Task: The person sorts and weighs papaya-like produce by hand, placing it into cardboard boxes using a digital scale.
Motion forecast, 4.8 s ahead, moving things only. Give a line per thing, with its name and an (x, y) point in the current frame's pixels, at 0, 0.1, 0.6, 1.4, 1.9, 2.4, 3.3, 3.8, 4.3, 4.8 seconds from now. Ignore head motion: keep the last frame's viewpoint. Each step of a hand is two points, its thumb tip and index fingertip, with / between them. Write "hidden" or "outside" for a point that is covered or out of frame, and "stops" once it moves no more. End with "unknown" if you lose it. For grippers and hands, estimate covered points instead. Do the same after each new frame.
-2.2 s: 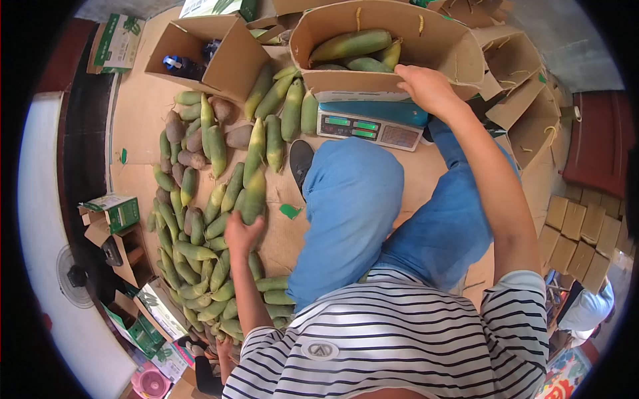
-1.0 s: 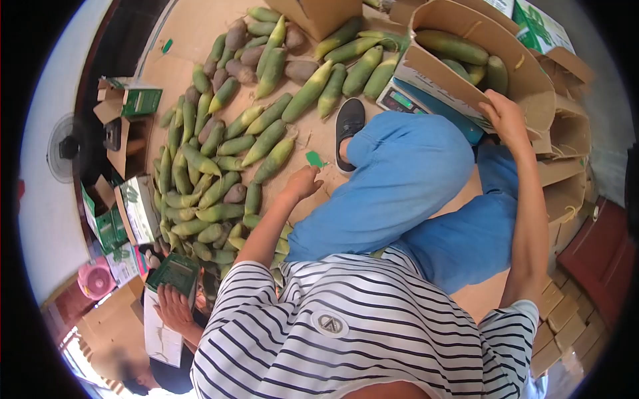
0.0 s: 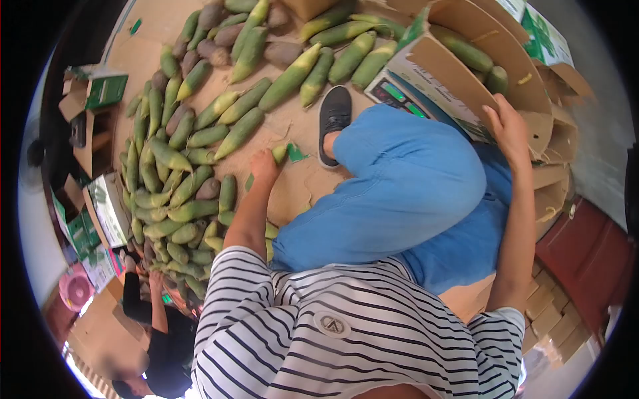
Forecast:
long yellow-green radish: (270, 160) (279, 154) (412, 13) (475, 82) stops
green radish: (240, 133) (240, 133) (240, 133) (245, 126) (276, 143) (316, 72) (296, 40) hidden hidden hidden
left hand: (277, 166)/(267, 155) (282, 168)/(272, 156) (505, 61)/(487, 20) (244, 142)/(231, 133) (277, 156)/(263, 147) (337, 79)/(318, 57) (327, 59)/(301, 43) (480, 9)/outside (517, 101)/(529, 83) (488, 105)/(495, 89)
right hand: (487, 106)/(492, 101) (487, 107)/(495, 102) (486, 111)/(497, 112) (485, 108)/(494, 107) (484, 107)/(493, 104) (488, 112)/(496, 113) (486, 117)/(496, 111) (485, 117)/(497, 111) (488, 121)/(497, 106) (560, 193)/(563, 185)

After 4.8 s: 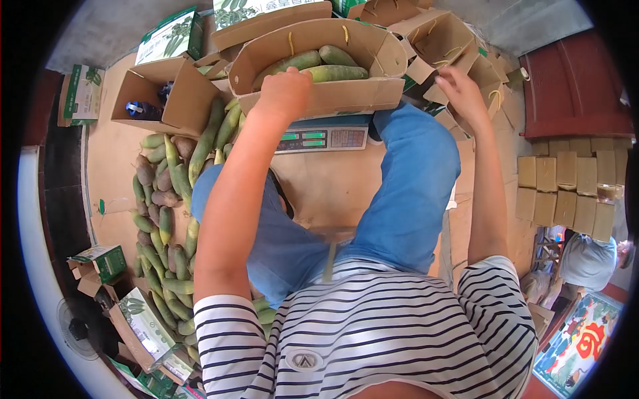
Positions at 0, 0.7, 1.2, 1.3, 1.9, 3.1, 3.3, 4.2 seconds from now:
cardboard produce box with yellow handles: (319, 72) (319, 72) (319, 72) (317, 72) (315, 77) (465, 235) stops
cardboard produce box with yellow handles: (481, 95) (465, 99) (468, 93) (468, 93) (468, 93) (468, 93) (468, 93) (450, 144)
left hand: (303, 98)/(299, 82) (298, 100)/(296, 86) (298, 93)/(298, 84) (298, 93)/(298, 85) (303, 101)/(307, 97) (460, 194)/(462, 189) (403, 121)/(402, 110) (342, 115)/(335, 104)
right hand: (439, 79)/(440, 70) (444, 118)/(454, 108) (433, 78)/(435, 73) (412, 60)/(413, 56) (347, 35)/(348, 28) (482, 258)/(483, 262) (504, 246)/(509, 242) (412, 149)/(416, 149)

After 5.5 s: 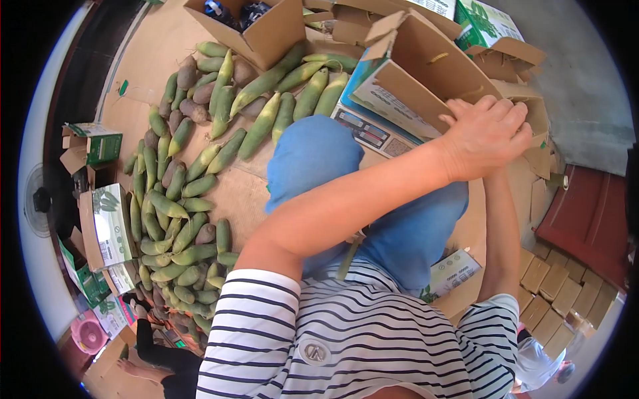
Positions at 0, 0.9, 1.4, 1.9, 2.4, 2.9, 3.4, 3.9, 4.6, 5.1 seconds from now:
cardboard produce box with yellow handles: (424, 80) (408, 76) (408, 79) (416, 71) (410, 85) stops
left hand: (509, 147)/(524, 129) (499, 130)/(500, 116) (502, 125)/(503, 108) (510, 135)/(504, 107) (487, 128)/(495, 96) (488, 127)/(496, 99) (499, 136)/(489, 102) (503, 140)/(491, 105) (490, 122)/(480, 100) (444, 105)/(440, 92)
right hand: (445, 116)/(450, 101) (428, 112)/(432, 91) (429, 104)/(434, 85) (417, 94)/(419, 75) (422, 100)/(423, 82) (425, 102)/(426, 84) (428, 107)/(429, 88) (428, 108)/(428, 89) (418, 106)/(415, 89) (435, 116)/(434, 102)

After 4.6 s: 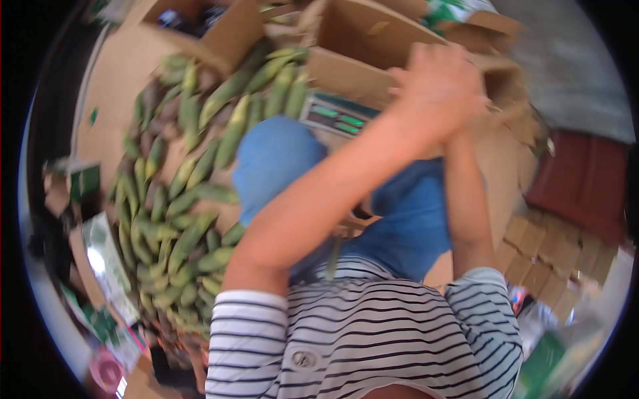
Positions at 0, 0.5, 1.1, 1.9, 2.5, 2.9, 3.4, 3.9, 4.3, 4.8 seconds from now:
green and white cardboard box: (547, 364) (547, 364) (461, 257) (504, 172) (497, 160) (500, 152) (506, 152) stops
tapered green radish: hidden hidden hidden hidden hidden hidden hidden (221, 247) (221, 247) (236, 223)
left hand: (477, 103)/(464, 80) (424, 89)/(418, 75) (416, 111)/(415, 92) (423, 110)/(419, 92) (429, 114)/(426, 98) (429, 115)/(428, 98) (437, 116)/(443, 104) (504, 103)/(499, 72) (520, 127)/(514, 96) (249, 230)/(230, 224)
right hand: (395, 91)/(389, 73) (415, 101)/(412, 85) (467, 248)/(476, 256) (502, 166)/(510, 168) (480, 172)/(485, 173) (481, 155)/(485, 157) (506, 131)/(508, 121) (389, 98)/(394, 73) (384, 86)/(387, 70) (388, 85)/(387, 71)

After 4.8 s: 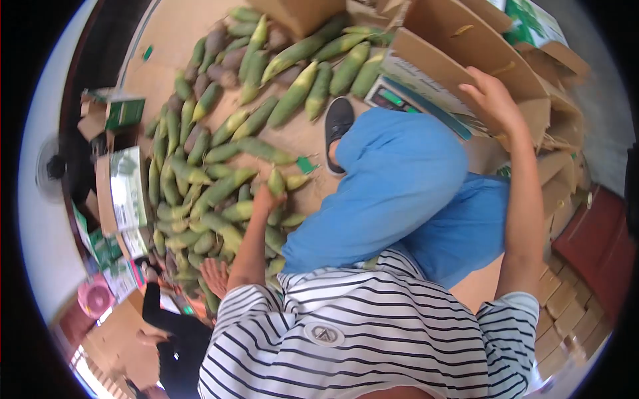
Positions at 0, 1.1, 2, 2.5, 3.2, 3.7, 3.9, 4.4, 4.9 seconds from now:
tapered green radish: (276, 184) (485, 63) hidden hidden hidden hidden hidden hidden hidden
light green radish: (238, 210) hidden (240, 215) (239, 174) (471, 64) hidden hidden hidden hidden
plump green radish: hidden hidden hidden hidden hidden (265, 205) (265, 206) (268, 202) (437, 27)
left hand: (286, 194)/(267, 184) (448, 76)/(446, 49) (226, 219)/(213, 230) (257, 181)/(241, 182) (449, 55)/(461, 31) (256, 214)/(253, 200) (255, 219)/(251, 202) (267, 215)/(255, 198) (412, 48)/outside
right hand: (465, 87)/(465, 73) (470, 110)/(474, 99) (458, 94)/(462, 75) (455, 92)/(458, 76) (459, 96)/(463, 85) (457, 90)/(459, 76) (455, 92)/(457, 78) (456, 90)/(459, 76) (460, 91)/(466, 80)

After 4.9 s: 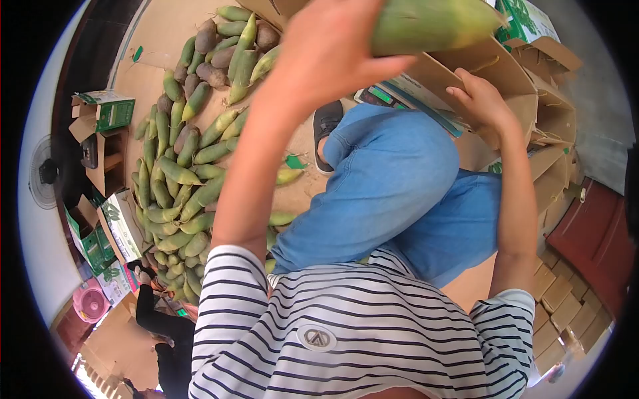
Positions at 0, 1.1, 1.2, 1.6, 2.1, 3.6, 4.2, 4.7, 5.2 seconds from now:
half-yellow green radish: (283, 177) (281, 162) (274, 150) (396, 1) hidden hidden hidden hidden hidden
short dark green radish: hidden hidden hidden hidden (232, 208) (232, 208) (235, 196) (269, 181) (480, 16)
left hand: (404, 45)/outside (287, 171)/(279, 158) (287, 154)/(275, 144) (414, 19)/(398, 1) (276, 167)/(266, 166) (382, 93)/(376, 62) (252, 224)/(244, 201) (273, 198)/(263, 180) (455, 35)/outside

